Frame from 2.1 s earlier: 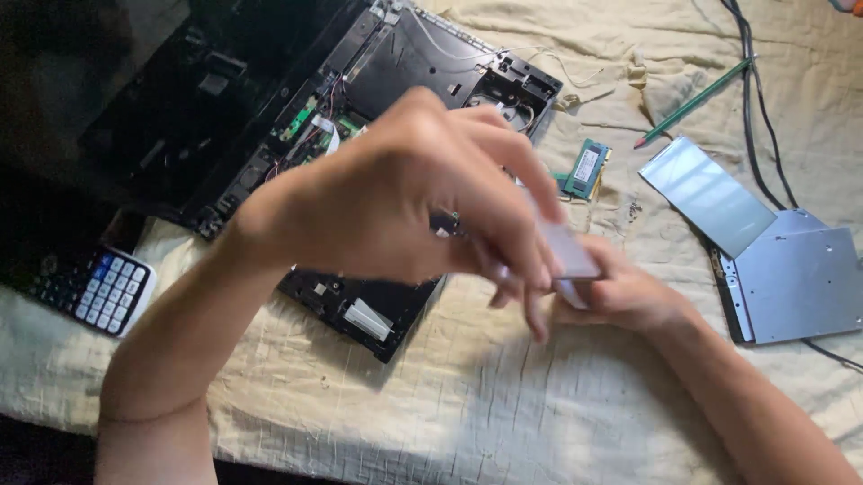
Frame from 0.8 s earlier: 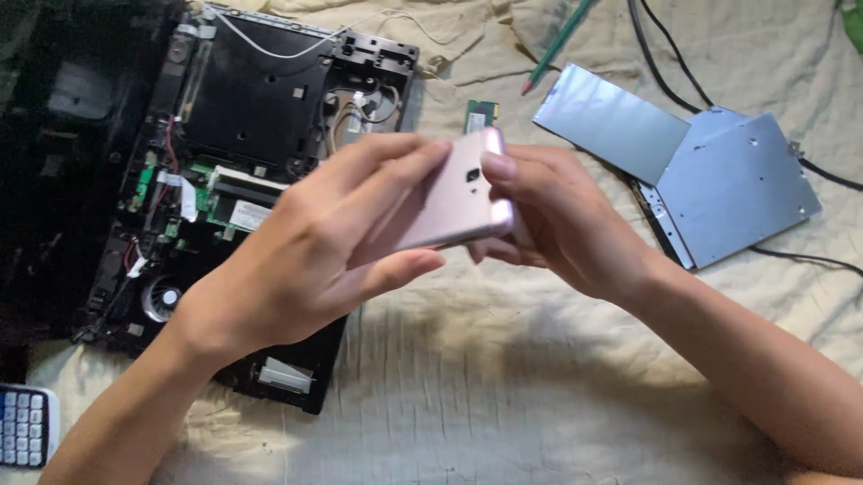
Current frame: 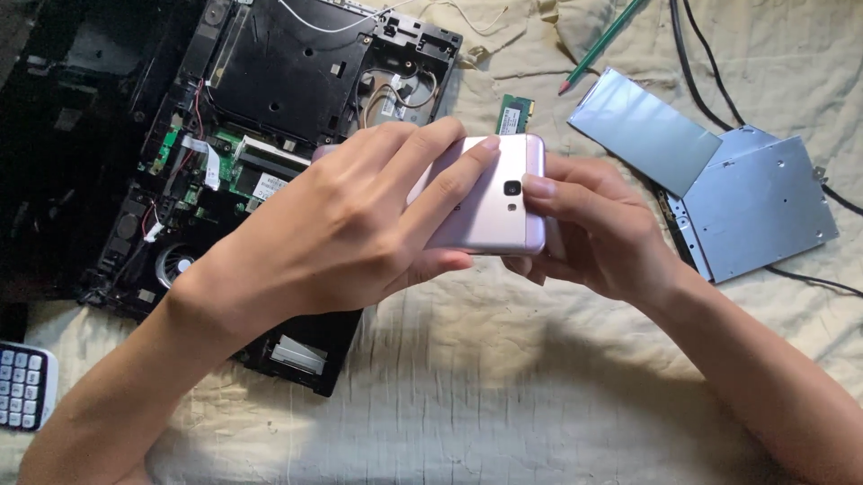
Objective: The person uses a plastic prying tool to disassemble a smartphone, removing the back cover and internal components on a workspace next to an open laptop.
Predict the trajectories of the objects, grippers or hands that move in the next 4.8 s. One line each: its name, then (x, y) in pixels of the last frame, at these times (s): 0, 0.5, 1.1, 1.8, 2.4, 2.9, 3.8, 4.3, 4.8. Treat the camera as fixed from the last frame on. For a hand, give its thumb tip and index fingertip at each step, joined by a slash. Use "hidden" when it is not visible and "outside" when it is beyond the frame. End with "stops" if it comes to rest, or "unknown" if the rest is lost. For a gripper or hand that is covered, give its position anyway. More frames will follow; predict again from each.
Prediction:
pink smartphone body: (438, 197) (452, 204) (413, 238) (451, 234) (458, 233) (456, 213) (471, 185) (536, 120) (561, 130)
pink Samsung back cover: (442, 197) (455, 204) (413, 238) (454, 234) (462, 233) (462, 249) (480, 233) (459, 128) (478, 115)
pink phone frame piece with camera cutout: (533, 195) (536, 198) (501, 227) (558, 213) (573, 210) (548, 153) (523, 143) (570, 146) (582, 161)
white prying tool: hidden (546, 264) (528, 278) hidden hidden hidden hidden (580, 204) (606, 221)
left hand: (473, 260)/(484, 137) (487, 247)/(491, 139) (439, 225)/(464, 179) (489, 221)/(505, 172) (500, 205)/(498, 195) (511, 215)/(506, 223) (489, 227)/(507, 195) (465, 140)/(453, 102) (442, 136)/(425, 124)
right hand: (539, 189)/(500, 198) (545, 182)/(516, 208) (510, 220)/(481, 236) (566, 189)/(544, 234) (585, 175)/(542, 204) (546, 224)/(557, 155) (554, 148)/(522, 141) (587, 142)/(545, 158) (616, 158)/(589, 210)

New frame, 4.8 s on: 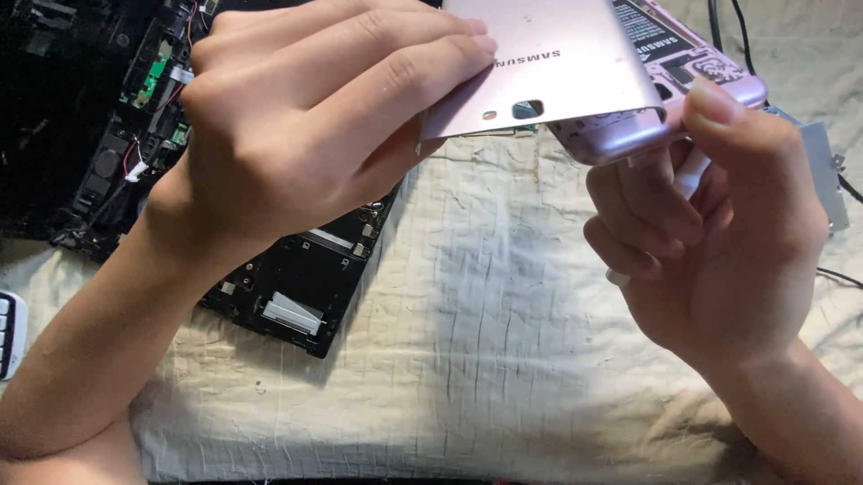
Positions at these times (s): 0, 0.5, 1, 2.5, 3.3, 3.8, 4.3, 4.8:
pink smartphone body: (647, 67) (655, 64) (681, 53) (595, 114) (586, 85) (586, 78) (588, 81) (611, 79)
pink Samsung back cover: (539, 47) (551, 62) (569, 89) (486, 138) (478, 108) (472, 94) stops
pink phone frame piece with camera cutout: (667, 108) (689, 105) (730, 82) (611, 211) (563, 197) (565, 189) (571, 179) (604, 141)
white prying tool: (685, 182) (695, 183) (680, 193) (687, 178) (644, 194) (641, 196) (643, 179) (635, 197)
left hand: (488, 72)/(477, 51) (454, 34)/(455, 10) (452, 25)/(472, 5) (411, 53)/(420, 49) (421, 27)/(448, 32) (406, 21)/(431, 24) (409, 34)/(424, 36) (389, 33)/(432, 17)
right hand: (709, 107)/(667, 167) (722, 104)/(633, 107) (750, 110)/(711, 154) (635, 136)/(603, 132) (588, 150)/(607, 122) (593, 141)/(594, 114) (600, 125)/(597, 112) (615, 136)/(599, 116)

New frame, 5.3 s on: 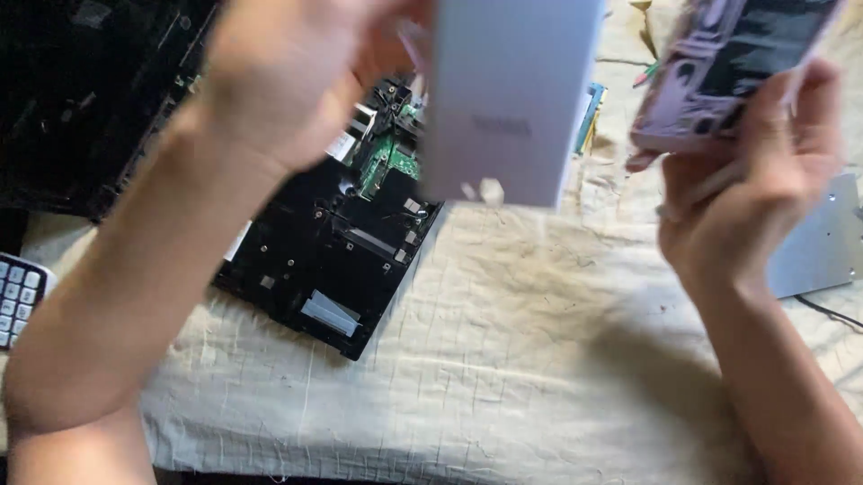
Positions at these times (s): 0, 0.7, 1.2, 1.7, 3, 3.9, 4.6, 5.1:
pink smartphone body: (742, 54) (701, 150) (642, 163) (608, 182) (568, 227) (599, 195) (601, 197) (611, 187)
pink Samsung back cover: (510, 88) (576, 271) (562, 278) (537, 269) stops
pink lower phone frame piece: (701, 20) (655, 110) (600, 109) (568, 125) (511, 176) (555, 127) (567, 123) (528, 154)
pink phone frame piece with camera cutout: (681, 121) (693, 242) (657, 254) (632, 283) (606, 279) (617, 267) (610, 280) (635, 268)
white prying tool: (708, 186) (741, 268) (716, 266) (696, 276) hidden hidden (688, 276) (719, 257)
left hand: (475, 11)/(494, 19) (534, 259)/(577, 211) (543, 273)/(554, 259) (527, 208)/(567, 149) (531, 187)/(521, 148) (563, 168)/(603, 103) (579, 243)/(616, 122) (552, 190)/(539, 71)
right hand: (790, 79)/(773, 65) (757, 185)/(737, 177) (711, 193)/(685, 189) (686, 217)/(655, 208) (595, 259)/(601, 234) (637, 241)/(651, 228) (638, 234)/(628, 226) (679, 209)/(657, 204)

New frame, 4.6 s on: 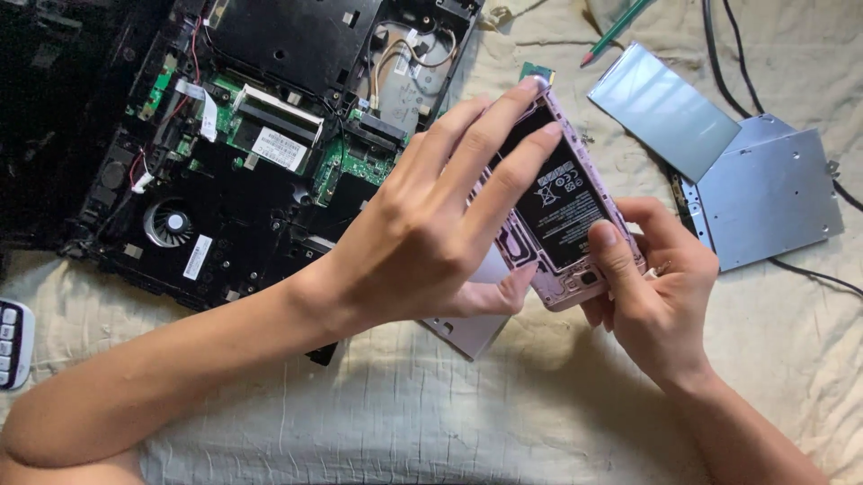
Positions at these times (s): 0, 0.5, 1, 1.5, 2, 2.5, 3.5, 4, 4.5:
pink smartphone body: (553, 199) (567, 186) (530, 239) (520, 232) (538, 259) (489, 144) (456, 132) (427, 139) (500, 204)
pink lower phone frame piece: (502, 128) (463, 164) (462, 147) stops
pink phone frame piece with camera cutout: (573, 283) (601, 267) (513, 324) (479, 299) (482, 319) (459, 331) (507, 281) stops
white prying tool: (650, 275) (679, 254) (645, 278) (578, 266) (567, 312) (546, 326) (602, 228) (612, 241) (612, 239)
left hand: (532, 250)/(548, 124) (498, 197)/(472, 75) (514, 228)/(531, 223) (503, 235)/(498, 237) (505, 276)/(493, 267) (468, 142)/(485, 110) (449, 170)/(476, 104) (417, 101)/(437, 40) (477, 205)/(504, 119)
right hand: (596, 234)/(589, 226) (635, 206)/(616, 201) (570, 252)/(591, 197) (581, 269)/(604, 255) (563, 326)/(574, 307) (534, 337)/(537, 323) (601, 251)/(600, 176) (598, 240)/(625, 223) (599, 242)/(599, 211)

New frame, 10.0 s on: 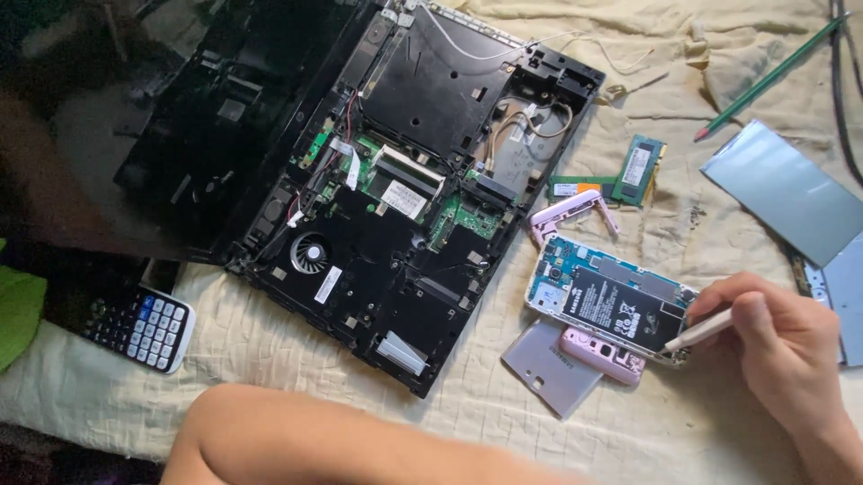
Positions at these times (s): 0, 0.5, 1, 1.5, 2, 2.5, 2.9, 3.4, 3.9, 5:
white prying tool: (704, 330) (714, 337) (690, 351) (751, 328) (767, 312) (768, 303) (756, 301) (743, 297) (716, 276) (708, 275)
left hand: outside (623, 416)/(674, 370) (632, 419)/(654, 353) (631, 417)/(655, 347) (624, 419)/(657, 348) (629, 421)/(658, 347) (629, 423)/(659, 349) (633, 414)/(655, 346) (643, 419)/(659, 350) (642, 419)/(656, 344)
right hand: (737, 294)/(698, 316) (683, 331)/(703, 322) (681, 348)/(674, 319) (717, 335)/(725, 285) (729, 299)/(735, 271) (724, 283)/(742, 263) (713, 282)/(728, 265) (706, 282)/(717, 263) (679, 290)/(676, 253) (678, 284)/(677, 250)

